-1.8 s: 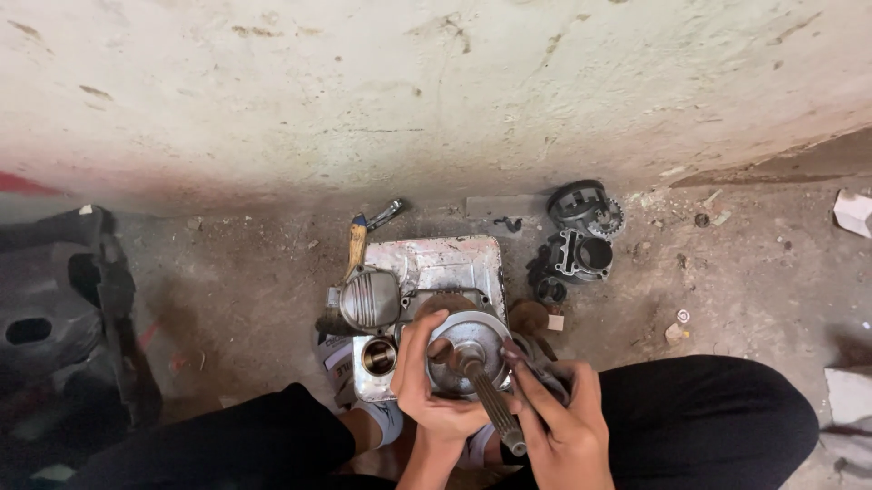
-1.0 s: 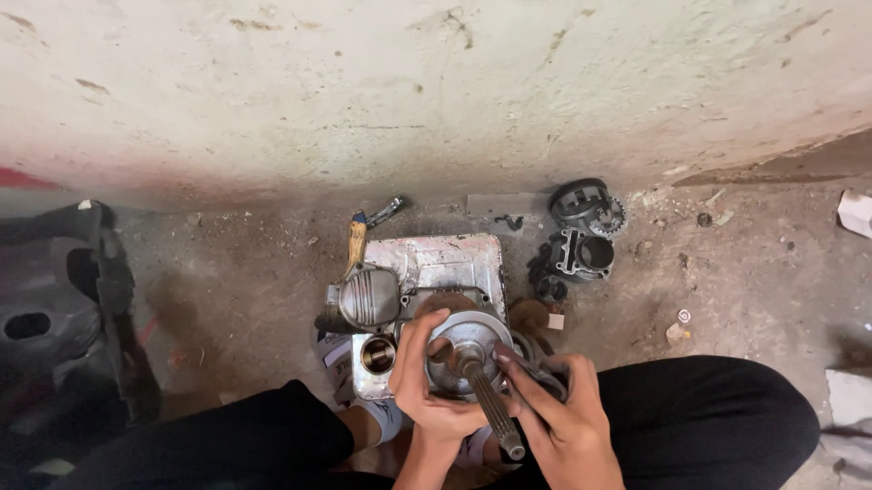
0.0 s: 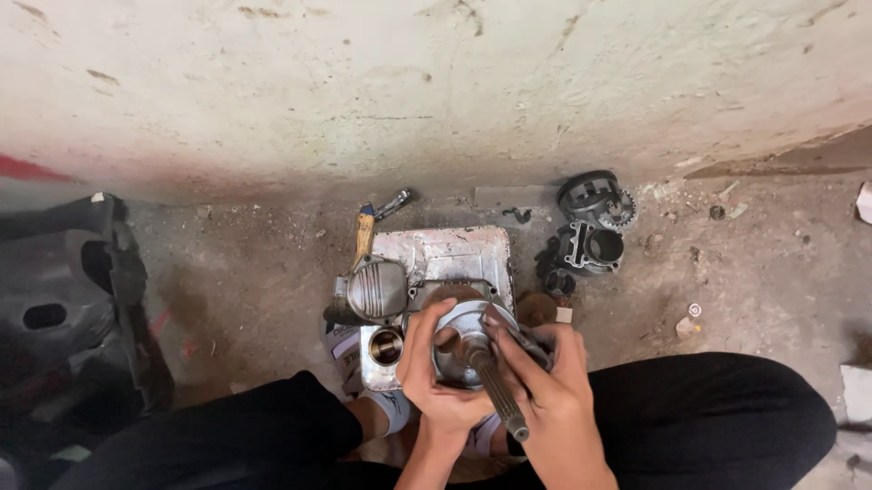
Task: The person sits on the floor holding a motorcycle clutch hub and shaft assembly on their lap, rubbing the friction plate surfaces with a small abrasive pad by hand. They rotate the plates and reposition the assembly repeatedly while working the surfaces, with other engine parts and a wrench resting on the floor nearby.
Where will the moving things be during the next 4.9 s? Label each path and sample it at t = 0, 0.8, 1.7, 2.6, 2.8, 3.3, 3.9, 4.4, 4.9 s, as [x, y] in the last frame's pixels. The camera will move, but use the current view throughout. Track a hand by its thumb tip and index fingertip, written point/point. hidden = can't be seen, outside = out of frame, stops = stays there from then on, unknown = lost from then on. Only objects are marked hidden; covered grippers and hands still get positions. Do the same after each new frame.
folded grey abrasive pad: [525, 343] [527, 340] [539, 366] [542, 370] [529, 350] [543, 368] [530, 347] stops
left hand: [509, 359]/[446, 302] [518, 364]/[445, 300] [520, 375]/[445, 307] [525, 373]/[443, 309] [510, 362]/[442, 306] [522, 378]/[446, 306] [513, 367]/[445, 305] [502, 358]/[446, 303] [525, 402]/[453, 308]
right hand: [506, 374]/[499, 331] [507, 370]/[501, 326] [516, 390]/[517, 353] [517, 391]/[515, 352] [507, 383]/[504, 339] [519, 394]/[517, 357] [506, 378]/[502, 336] [507, 373]/[503, 336] [522, 380]/[501, 341]

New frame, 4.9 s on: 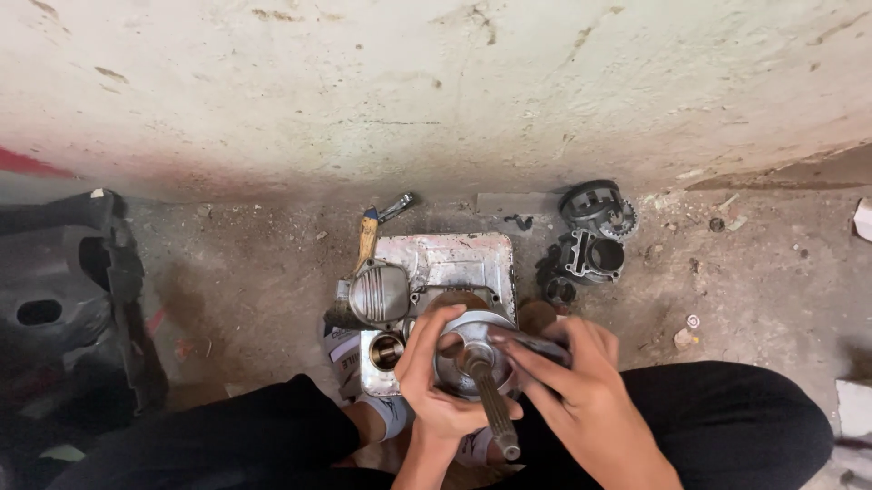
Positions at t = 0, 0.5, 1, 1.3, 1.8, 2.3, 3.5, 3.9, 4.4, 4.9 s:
folded grey abrasive pad: [537, 346] [549, 348] [550, 357] [551, 374] [547, 364] [530, 339] [528, 337] [526, 337] [536, 355] [547, 369]
left hand: [527, 401]/[456, 307] [529, 404]/[460, 306] [532, 404]/[456, 306] [535, 392]/[453, 303] [517, 368]/[452, 303] [509, 356]/[448, 301] [520, 377]/[450, 301] [523, 383]/[450, 303] [528, 387]/[453, 305] [522, 378]/[453, 306]
right hand: [524, 380]/[504, 340] [533, 382]/[517, 345] [534, 391]/[518, 354] [528, 403]/[523, 364] [521, 387]/[520, 351] [504, 368]/[503, 329] [503, 362]/[501, 330] [504, 369]/[500, 333] [512, 383]/[508, 343] [521, 393]/[517, 357]

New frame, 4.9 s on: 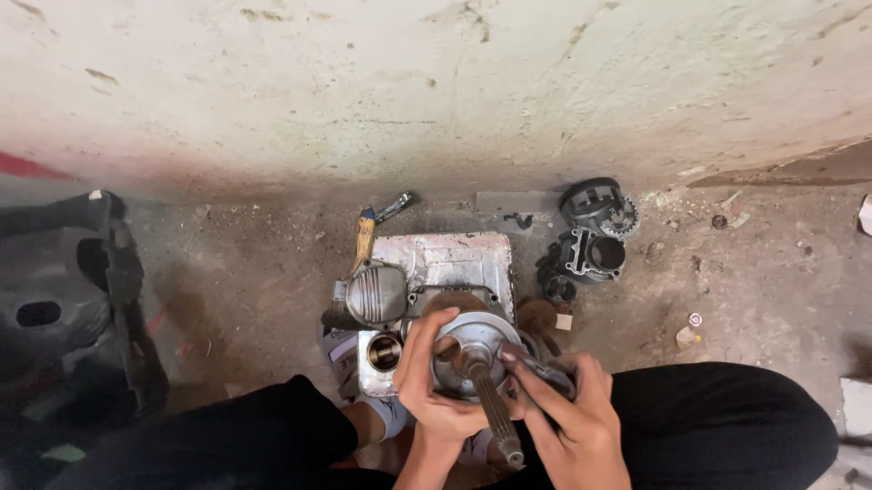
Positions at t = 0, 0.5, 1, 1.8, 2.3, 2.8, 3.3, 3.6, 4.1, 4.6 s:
folded grey abrasive pad: [546, 372] [540, 353] [533, 339] [522, 336] [523, 337] [537, 348] [548, 368] [536, 350] [544, 364] [534, 346]
left hand: [521, 381]/[451, 308] [525, 384]/[447, 308] [526, 382]/[456, 304] [524, 394]/[460, 305] [519, 402]/[459, 307] [518, 406]/[459, 308] [523, 400]/[459, 306] [522, 395]/[453, 301] [524, 391]/[451, 302] [524, 384]/[453, 302]
right hand: [521, 395]/[516, 359] [518, 380]/[509, 346] [516, 367]/[507, 336] [508, 365]/[494, 332] [509, 369]/[492, 335] [517, 376]/[502, 341] [525, 390]/[517, 359] [515, 377]/[510, 348] [518, 386]/[513, 351] [513, 373]/[507, 337]

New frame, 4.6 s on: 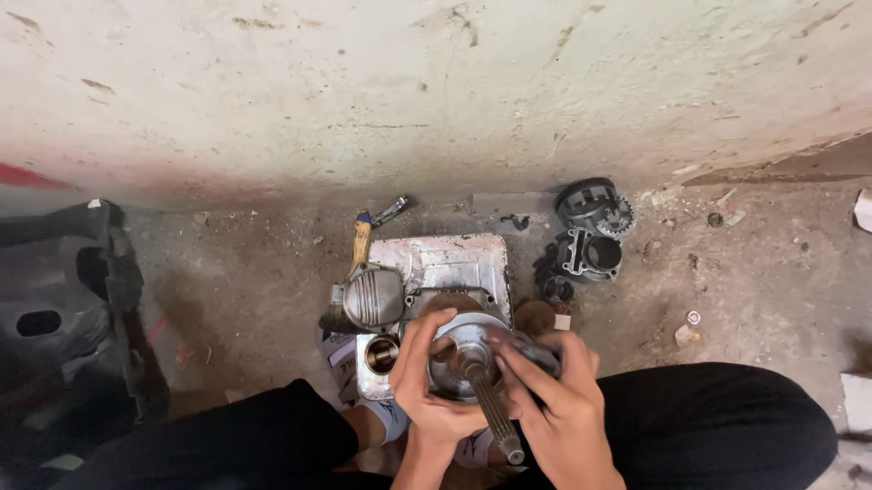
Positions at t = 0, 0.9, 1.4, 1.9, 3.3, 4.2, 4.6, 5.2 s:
folded grey abrasive pad: [530, 353] [525, 340] [535, 359] [539, 355] [513, 340] [527, 353] [531, 354] [534, 358]
right hand: [509, 380]/[503, 343] [502, 366]/[494, 331] [513, 381]/[505, 351] [518, 385]/[506, 348] [497, 371]/[482, 337] [508, 384]/[498, 347] [511, 382]/[499, 346] [513, 386]/[505, 354]

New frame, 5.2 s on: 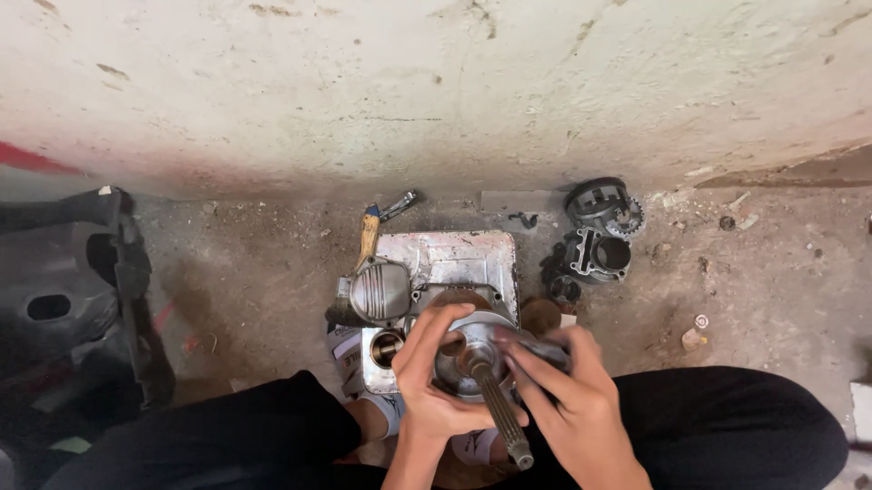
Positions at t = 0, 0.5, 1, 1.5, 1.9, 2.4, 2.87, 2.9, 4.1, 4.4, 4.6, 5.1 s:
left hand: [528, 399]/[467, 306] [516, 369]/[454, 299] [526, 387]/[453, 303] [514, 367]/[449, 304] [522, 375]/[457, 306] [523, 393]/[467, 301] [523, 396]/[472, 301] [523, 395]/[473, 302] [524, 389]/[471, 300] [521, 389]/[466, 299] [525, 385]/[463, 297] [521, 378]/[451, 296]
right hand: [519, 378]/[512, 345] [503, 364]/[506, 332] [508, 376]/[506, 338] [513, 387]/[510, 348] [520, 386]/[514, 346] [519, 379]/[510, 345] [523, 379]/[513, 344] [521, 376]/[510, 340] [526, 384]/[519, 350] [521, 383]/[512, 349] [510, 369]/[507, 332] [503, 362]/[504, 328]

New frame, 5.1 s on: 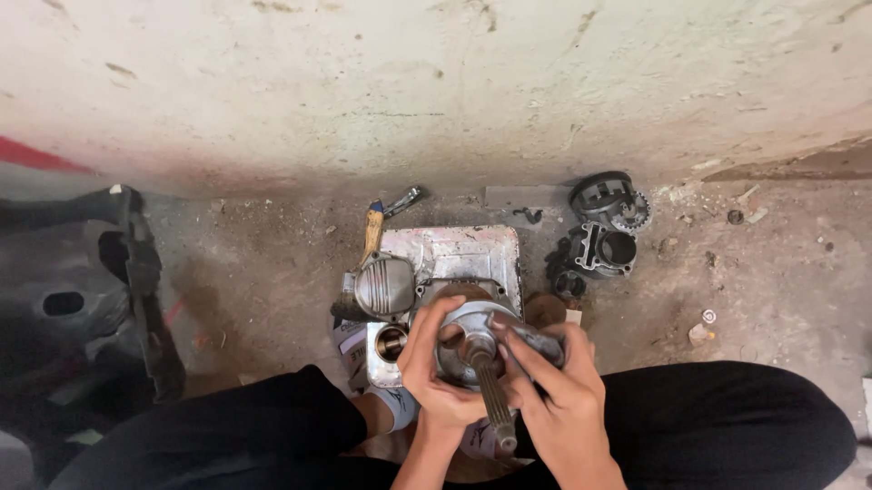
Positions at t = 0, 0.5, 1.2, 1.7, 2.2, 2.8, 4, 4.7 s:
folded grey abrasive pad: [535, 339] [544, 361] [532, 340] [540, 356] [550, 362] [529, 332] [523, 331] [529, 341]
left hand: [525, 381]/[455, 299] [531, 377]/[457, 300] [530, 369]/[453, 298] [520, 375]/[462, 301] [529, 382]/[465, 298] [522, 381]/[463, 297] [523, 409]/[475, 307] [528, 398]/[473, 306]
right hand: [507, 365]/[508, 331] [518, 385]/[517, 348] [503, 364]/[504, 325] [516, 378]/[510, 345] [526, 381]/[523, 351] [506, 353]/[500, 323] [507, 365]/[494, 335] [511, 372]/[502, 338]

